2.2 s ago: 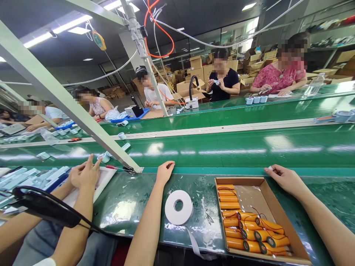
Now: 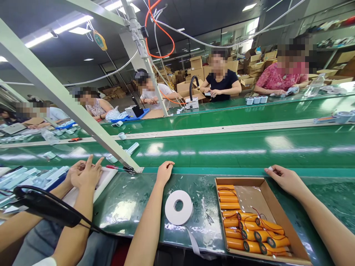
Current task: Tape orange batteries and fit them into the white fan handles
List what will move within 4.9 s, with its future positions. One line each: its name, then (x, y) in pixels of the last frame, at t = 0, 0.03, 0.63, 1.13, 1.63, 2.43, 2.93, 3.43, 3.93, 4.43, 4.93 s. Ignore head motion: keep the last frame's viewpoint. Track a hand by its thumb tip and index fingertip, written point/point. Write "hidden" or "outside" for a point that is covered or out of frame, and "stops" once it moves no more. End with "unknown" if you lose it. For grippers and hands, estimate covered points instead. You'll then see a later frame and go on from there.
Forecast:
white tape roll: (179, 207) (179, 207) (179, 207) (179, 207) (179, 207) (179, 207) (179, 207) (179, 207) (179, 207) (195, 213) (182, 201)
left hand: (171, 165)/(174, 164) (171, 165)/(174, 164) (172, 165)/(174, 164) (172, 165)/(174, 164) (169, 165)/(174, 167) (169, 166)/(173, 168) (171, 165)/(174, 164) (177, 168)/(178, 168) (172, 245)/(176, 241) (188, 228)/(193, 221) (197, 219)/(186, 206)
right hand: (265, 170)/(270, 175) (265, 170)/(270, 175) (265, 170)/(270, 175) (265, 170)/(270, 175) (265, 170)/(270, 175) (265, 170)/(270, 176) (265, 170)/(270, 175) (265, 171)/(271, 176) (265, 170)/(270, 175) (269, 265)/(254, 230) outside

